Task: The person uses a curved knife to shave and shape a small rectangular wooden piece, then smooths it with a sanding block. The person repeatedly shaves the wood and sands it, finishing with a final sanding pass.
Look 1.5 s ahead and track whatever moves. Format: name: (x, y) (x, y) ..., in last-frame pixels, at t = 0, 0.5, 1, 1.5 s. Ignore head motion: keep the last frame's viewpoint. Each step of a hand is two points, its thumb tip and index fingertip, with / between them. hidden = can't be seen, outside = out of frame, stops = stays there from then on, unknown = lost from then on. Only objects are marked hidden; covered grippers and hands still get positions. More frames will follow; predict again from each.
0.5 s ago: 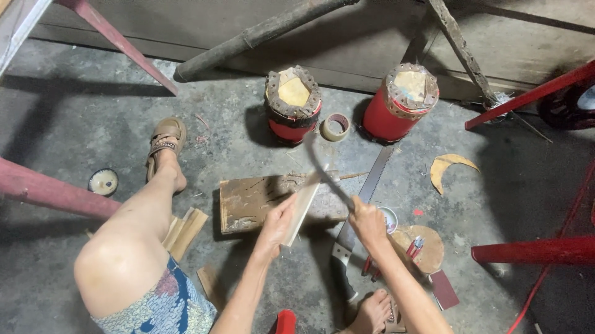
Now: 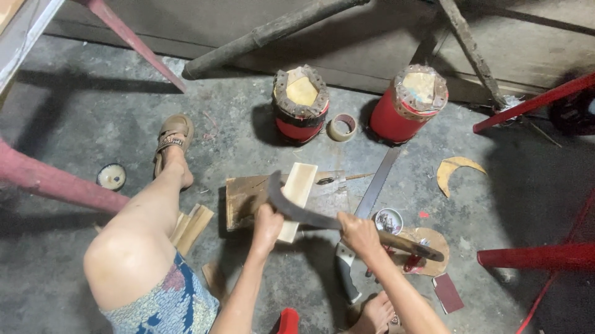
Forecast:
curved knife with wooden handle: (324, 222) (332, 208) (347, 198) (344, 204)
small pale rectangular wooden piece: (296, 200) (301, 210) (304, 213) (251, 195)
left hand: (286, 214)/(286, 209) (289, 210)/(291, 199) (293, 210)/(297, 199) (266, 204)/(263, 202)
right hand: (342, 222)/(344, 223) (351, 220)/(349, 216) (358, 217)/(361, 212) (354, 225)/(359, 225)

